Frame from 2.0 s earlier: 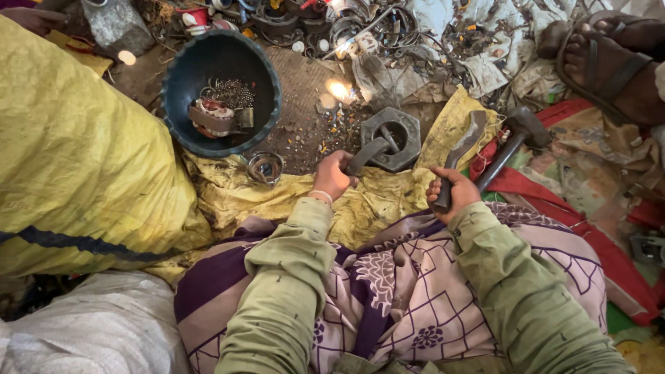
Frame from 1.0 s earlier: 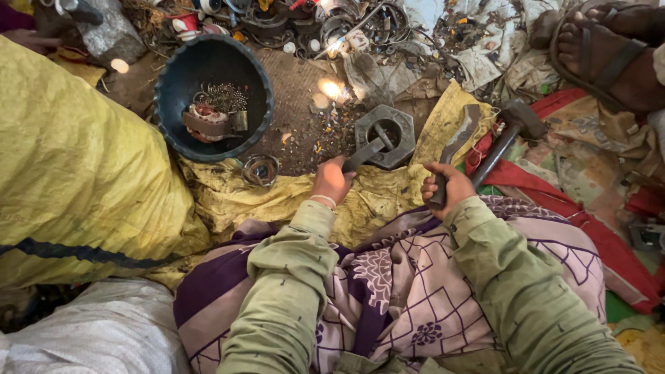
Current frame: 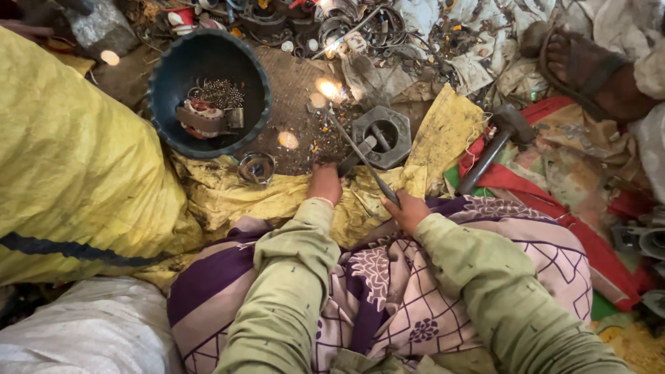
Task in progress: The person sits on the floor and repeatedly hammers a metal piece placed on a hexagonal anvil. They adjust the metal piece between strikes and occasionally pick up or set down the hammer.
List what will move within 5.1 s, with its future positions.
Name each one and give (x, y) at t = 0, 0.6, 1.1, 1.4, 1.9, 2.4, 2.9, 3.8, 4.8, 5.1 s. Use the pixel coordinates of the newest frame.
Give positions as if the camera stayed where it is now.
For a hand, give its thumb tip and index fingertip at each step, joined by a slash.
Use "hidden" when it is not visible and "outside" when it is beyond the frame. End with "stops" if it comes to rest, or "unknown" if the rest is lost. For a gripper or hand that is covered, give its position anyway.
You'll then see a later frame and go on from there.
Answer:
curved grey metal piece: (359, 154) (338, 124) (350, 124) (352, 127) (359, 125) (362, 121) (358, 121) (360, 124) (368, 121) (364, 120)
long curved machete blade: (359, 156) (463, 13) (358, 117) (550, 40) outside (435, 64) (336, 46) (361, 116) (370, 121) (429, 99)
left hand: (343, 173)/(339, 162) (321, 153)/(311, 147) (332, 152)/(321, 143) (334, 152)/(324, 144) (339, 152)/(329, 144) (343, 149)/(331, 142) (336, 146)/(329, 138) (346, 149)/(330, 135) (351, 146)/(336, 134) (350, 143)/(335, 133)
right hand: (381, 204)/(396, 206) (444, 115)/(434, 132) (395, 159)/(403, 166) (452, 135)/(439, 130) (444, 133)/(431, 151) (448, 128)/(428, 154) (399, 145)/(414, 157) (381, 155)/(405, 167) (396, 165)/(412, 173) (433, 139)/(441, 150)

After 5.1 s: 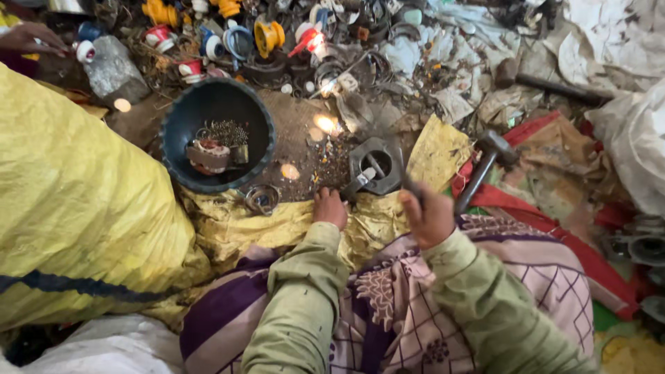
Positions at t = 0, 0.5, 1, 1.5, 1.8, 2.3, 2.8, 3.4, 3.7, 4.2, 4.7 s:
curved grey metal piece: (359, 182) (356, 175) (361, 174) (348, 180) (345, 192) (325, 188) (306, 161) (336, 171) (341, 182) (344, 235) (346, 195)
long curved machete blade: (401, 171) (378, 157) (406, 114) (407, 115) (430, 126) (404, 137) (413, 130) (411, 140) (413, 139) (412, 143) (407, 147)
left hand: (349, 199)/(337, 192) (349, 191)/(339, 183) (363, 189)/(350, 178) (333, 187)/(330, 174) (337, 186)/(323, 187) (345, 204)/(331, 205) (296, 201)/(304, 183) (312, 206)/(322, 188) (310, 183)/(321, 186) (357, 225)/(341, 212) (346, 207)/(337, 188)
right hand: (406, 199)/(414, 204) (396, 198)/(401, 216) (415, 178)/(413, 201) (418, 177)/(415, 202) (435, 187)/(428, 213) (407, 185)/(402, 210) (410, 181)/(403, 208) (411, 185)/(404, 211) (412, 185)/(406, 212) (413, 188)/(407, 214) (409, 194)/(404, 221)

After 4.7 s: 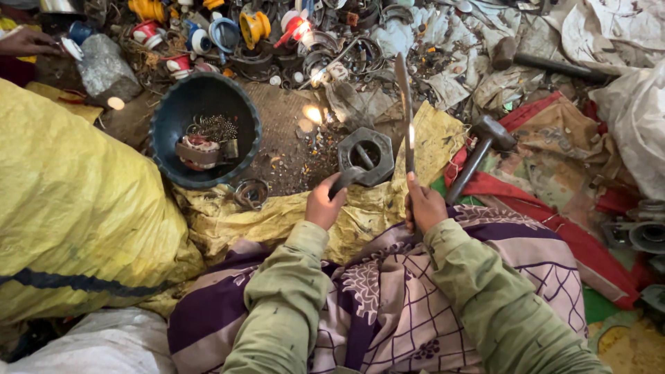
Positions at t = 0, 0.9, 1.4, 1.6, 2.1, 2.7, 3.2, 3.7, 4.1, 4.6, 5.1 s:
curved grey metal piece: (346, 178) (362, 168) (363, 169) (367, 168) (365, 171) (367, 165) (370, 163) (371, 161) (373, 160) stops
long curved machete blade: (408, 125) (358, 170) (440, 73) (359, 167) (458, 108) (335, 161) (350, 164) (333, 165) (334, 142) (323, 151) (340, 144)
left hand: (346, 191)/(337, 171) (355, 193)/(348, 189) (354, 189)/(346, 183) (352, 187)/(347, 182) (355, 189)/(345, 183) (353, 187)/(343, 183) (351, 186)/(344, 183) (354, 185)/(343, 176) (356, 184)/(346, 180) (357, 176)/(348, 168) (359, 178)/(349, 174)
right hand: (412, 175)/(407, 204) (387, 207)/(407, 212) (428, 179)/(427, 187) (389, 199)/(406, 205) (422, 175)/(420, 178) (377, 192)/(391, 194) (381, 191)/(397, 192) (395, 195)/(398, 197) (392, 198)/(404, 192) stops

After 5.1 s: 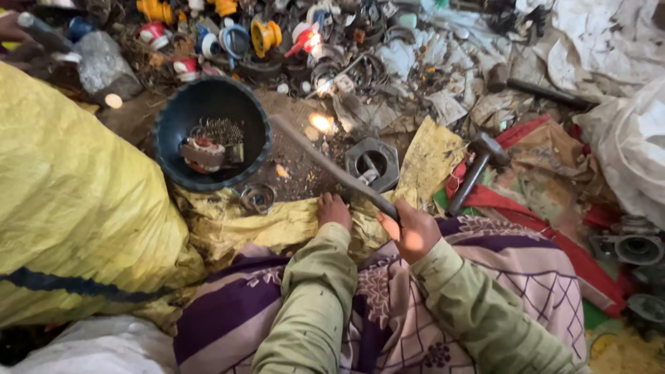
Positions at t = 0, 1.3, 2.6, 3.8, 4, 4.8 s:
long curved machete blade: (332, 168) (358, 181) (342, 165) (313, 204) (366, 170) (337, 161)
right hand: (383, 222)/(394, 221) (383, 212)/(399, 213) (389, 216)/(403, 219) (380, 221)/(393, 222) (389, 201)/(408, 215) (385, 206)/(393, 207)

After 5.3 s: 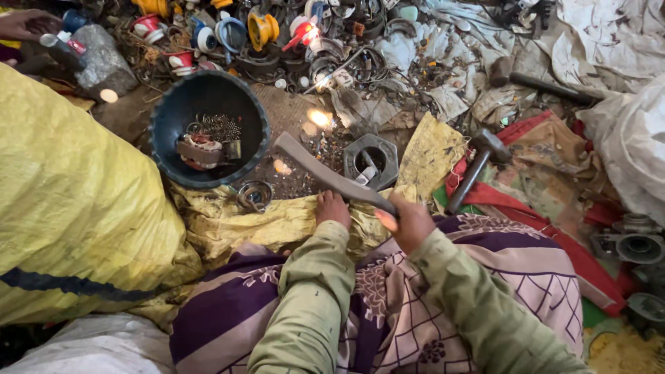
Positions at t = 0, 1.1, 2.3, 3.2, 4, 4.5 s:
curved grey metal piece: (364, 178) (362, 168) (372, 165) (371, 162) (371, 168) (375, 168)
long curved machete blade: (332, 179) (406, 137) (446, 151) (412, 164) (377, 148) (376, 163)
left hand: (348, 202)/(338, 194) (357, 186)/(345, 171) (364, 181)/(353, 169) (362, 180)/(352, 167) (366, 184)/(358, 170) (369, 184)/(362, 169)
right hand: (378, 212)/(387, 214) (410, 195)/(409, 209) (458, 170)/(442, 183) (420, 185)/(416, 200) (399, 200)/(407, 217) (403, 198)/(412, 207)

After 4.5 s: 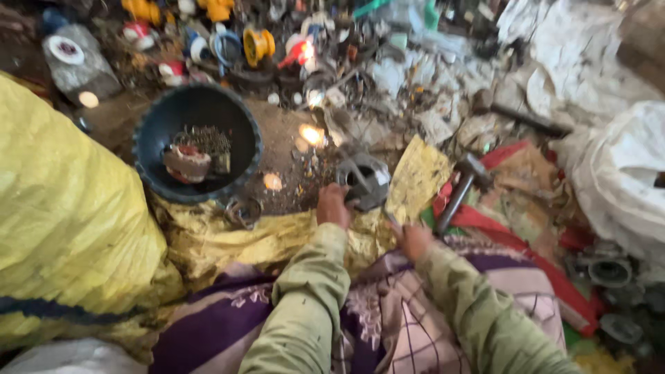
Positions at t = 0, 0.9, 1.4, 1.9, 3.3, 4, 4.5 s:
curved grey metal piece: (363, 187) (362, 185) (365, 186) (368, 192) (344, 181) (304, 189) (309, 199)
long curved machete blade: (364, 182) (509, 108) (416, 178) (378, 169) (440, 159) (404, 196) (407, 197)
left hand: (356, 203)/(350, 188) (356, 204)/(347, 189) (356, 202)/(350, 188) (352, 202)/(351, 187) (346, 219)/(327, 185) (282, 189)/(286, 192) (291, 210)/(296, 201)
right hand: (390, 217)/(398, 227) (473, 206)/(453, 213) (432, 197)/(421, 206) (406, 215)/(413, 227) (423, 196)/(406, 218) (381, 209)/(388, 223) (388, 214)/(393, 224)

